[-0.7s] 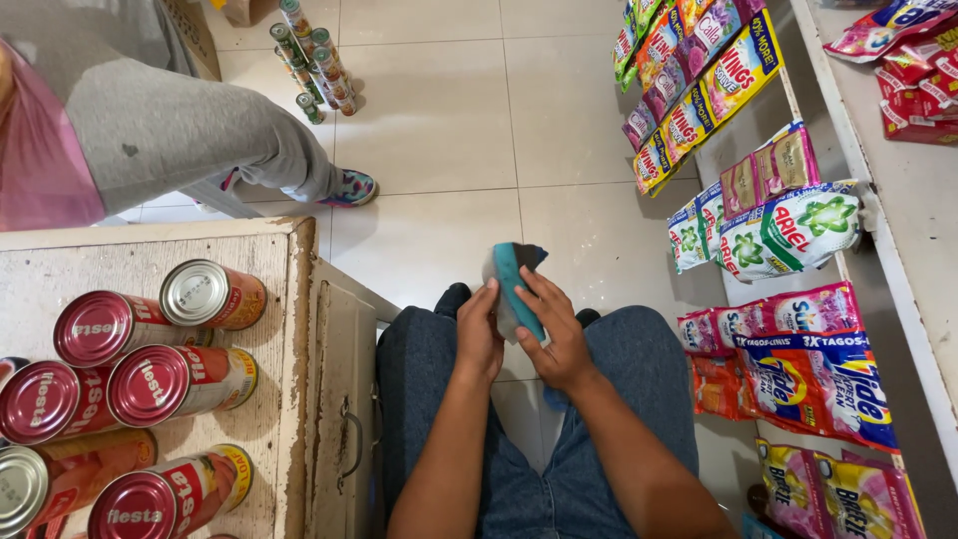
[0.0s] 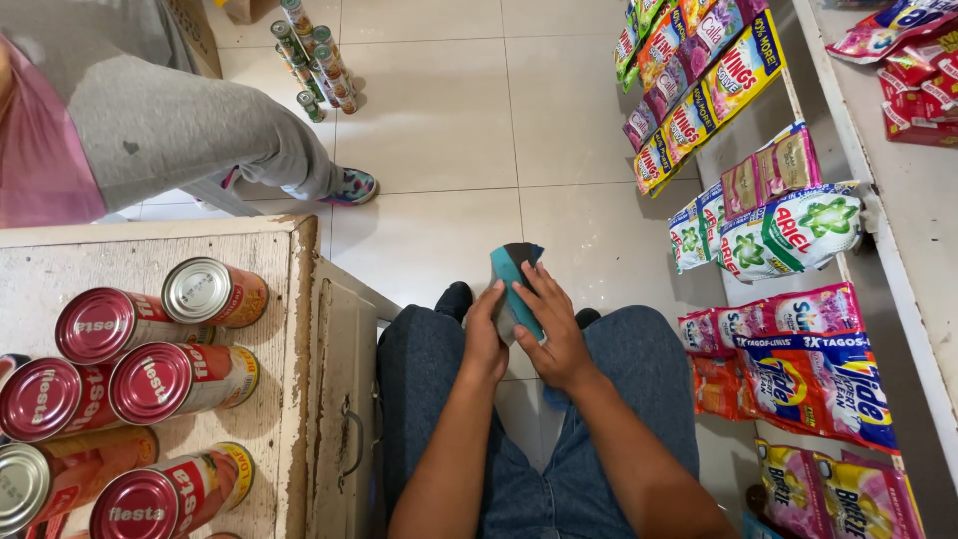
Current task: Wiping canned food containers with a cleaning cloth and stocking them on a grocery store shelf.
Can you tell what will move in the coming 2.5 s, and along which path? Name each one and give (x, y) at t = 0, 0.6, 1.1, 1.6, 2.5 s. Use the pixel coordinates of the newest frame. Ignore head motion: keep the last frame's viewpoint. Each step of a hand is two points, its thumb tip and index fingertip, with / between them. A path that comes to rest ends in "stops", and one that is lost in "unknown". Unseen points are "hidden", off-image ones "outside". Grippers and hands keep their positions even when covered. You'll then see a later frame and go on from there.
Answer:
teal, grey and dark blue cleaning cloth: (515, 279) (499, 292) (501, 291) (504, 277) (529, 273)
small food can: hidden hidden hidden (496, 322) (517, 321)
right hand: (515, 326)/(514, 284) (507, 332)/(502, 300) (506, 333)/(504, 296) (511, 328)/(512, 287) (526, 320)/(528, 281)

